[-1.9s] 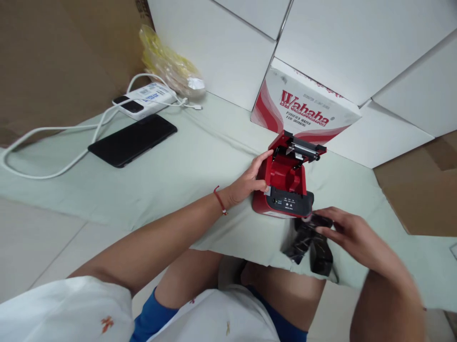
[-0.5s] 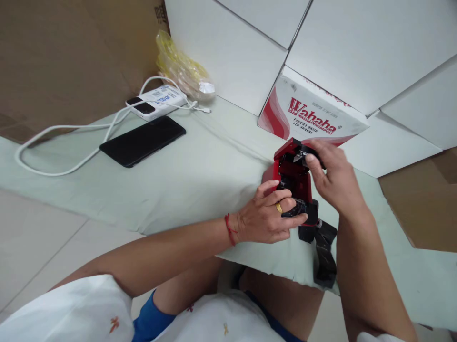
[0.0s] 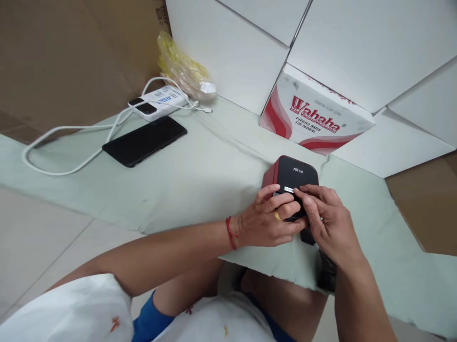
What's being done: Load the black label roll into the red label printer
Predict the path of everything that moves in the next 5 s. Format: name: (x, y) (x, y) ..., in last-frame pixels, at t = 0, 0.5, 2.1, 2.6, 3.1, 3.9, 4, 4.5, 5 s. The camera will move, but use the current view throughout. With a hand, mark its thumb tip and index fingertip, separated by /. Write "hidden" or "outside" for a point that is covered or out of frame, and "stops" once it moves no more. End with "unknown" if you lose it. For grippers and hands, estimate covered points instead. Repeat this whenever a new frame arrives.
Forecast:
black label roll: (296, 201) (302, 208) (319, 249) (300, 252) stops
black label roll: (326, 271) (326, 271) (326, 271) (326, 246) (327, 217) (292, 191) (290, 192) (295, 199) (301, 209)
left hand: (287, 226)/(303, 227) (276, 195)/(280, 157) unknown
right hand: (303, 198)/(289, 191) (298, 220)/(288, 207) (330, 247)/(321, 238) (330, 229)/(325, 220) (347, 215)/(337, 195) (291, 183)/(286, 173) (289, 185)/(284, 177) (311, 161)/(308, 147) (315, 205)/(290, 191)

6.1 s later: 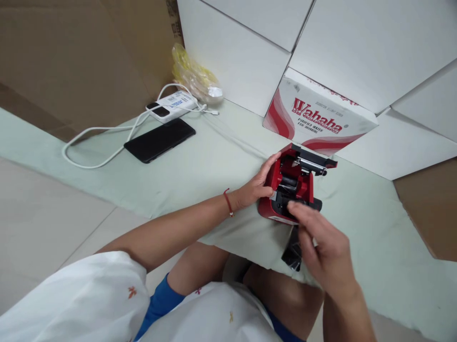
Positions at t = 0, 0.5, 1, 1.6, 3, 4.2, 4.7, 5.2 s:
black label roll: (293, 250) (293, 250) (293, 250) (319, 245) (293, 199) (290, 194) (290, 189) (348, 248)
black label roll: (288, 190) (289, 193) (297, 212) (314, 251) stops
left hand: (275, 195)/(281, 152) (273, 192)/(282, 158) (272, 191)/(283, 159) (273, 191)/(283, 157) (284, 224)/(299, 221) (277, 197)/(281, 151) (275, 194)/(282, 153) (274, 193)/(284, 157)
right hand: (303, 224)/(286, 205) (290, 185)/(290, 180) unknown

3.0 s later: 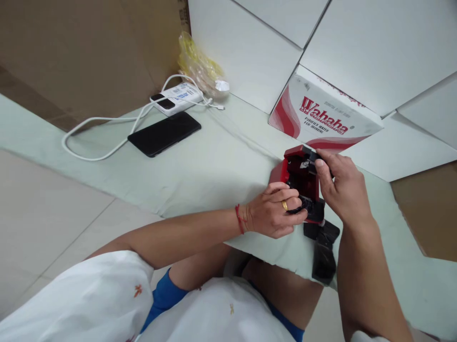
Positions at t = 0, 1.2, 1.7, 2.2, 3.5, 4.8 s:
black label roll: (300, 198) (297, 192) (295, 187) (353, 245) (304, 246) (304, 246)
black label roll: (326, 249) (326, 249) (326, 249) (326, 249) (300, 197) (295, 200)
left hand: (290, 221)/(304, 219) (284, 195)/(289, 150) (282, 192)/(289, 152) (281, 191)/(291, 155) (281, 190)/(290, 152) (284, 201)/(296, 180)
right hand: (316, 162)/(309, 150) (299, 229)/(292, 215) (296, 183)/(292, 176) (361, 237)/(353, 226) (304, 187)/(298, 181) (304, 198)/(295, 186)

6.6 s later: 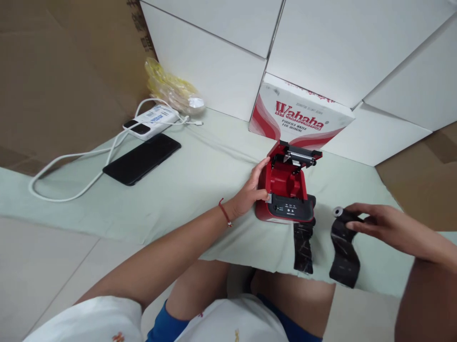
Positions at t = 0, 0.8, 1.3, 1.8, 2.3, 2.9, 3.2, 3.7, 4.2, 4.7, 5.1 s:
black label roll: (303, 244) (303, 240) (289, 200) (285, 190) (286, 192) (290, 205) (289, 203) (283, 194) (285, 192) (294, 217) (303, 241)
black label roll: (343, 239) (323, 247) (323, 247) (323, 247) (323, 247) (323, 247) (323, 247) (323, 247) (323, 247) (323, 247) (325, 239)
left hand: (268, 197)/(270, 158) (267, 197)/(270, 159) (268, 194)/(268, 160) (286, 222)/(298, 208) (286, 221)/(295, 213) (272, 206)/(282, 182) (272, 196)/(266, 155) (270, 198)/(268, 157) (268, 197)/(269, 161) stops
right hand: (340, 223)/(339, 219) (315, 225)/(308, 218) (296, 187)/(289, 182) (286, 182)/(279, 172) (304, 159)/(300, 145) (297, 195)/(286, 195) (294, 226)/(284, 217) (300, 222)/(290, 211) (287, 188)/(281, 182) unknown

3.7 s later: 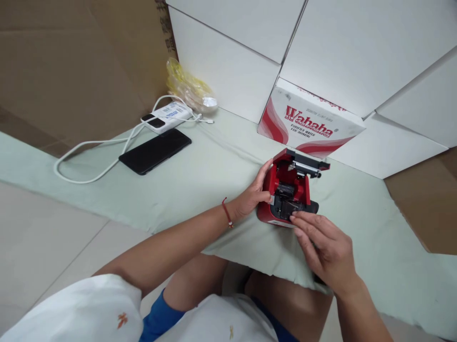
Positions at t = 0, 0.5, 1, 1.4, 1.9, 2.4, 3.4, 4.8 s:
black label roll: (287, 198) (288, 197) (296, 222) (303, 247) stops
black label roll: (323, 254) (323, 254) (323, 254) (326, 247) (359, 259) (289, 203) (290, 197) (285, 194)
left hand: (274, 201)/(274, 160) (271, 199)/(275, 164) (272, 198)/(276, 164) (270, 198)/(277, 165) (272, 199)/(276, 164) (272, 199)/(275, 164) (286, 223)/(297, 217) (274, 199)/(276, 159)
right hand: (302, 227)/(292, 215) (291, 193)/(285, 186) unknown

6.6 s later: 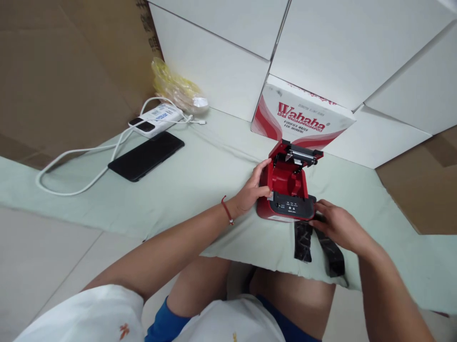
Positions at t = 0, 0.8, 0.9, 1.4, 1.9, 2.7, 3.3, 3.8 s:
black label roll: (304, 237) (287, 191) (286, 191) (284, 193) (286, 196) (289, 202) (287, 194) (287, 191)
left hand: (271, 194)/(272, 160) (278, 205)/(285, 185) (283, 216)/(293, 204) (287, 219)/(298, 209) (287, 224)/(300, 215) (273, 195)/(272, 156) (272, 194)/(273, 158) (271, 193)/(273, 159)
right hand: (317, 220)/(309, 214) (289, 182)/(287, 176) (288, 182)/(285, 176) (308, 153)/(301, 145) (301, 191)/(289, 186) (290, 230)/(279, 218) (301, 186)/(294, 181) (288, 186)/(285, 177)

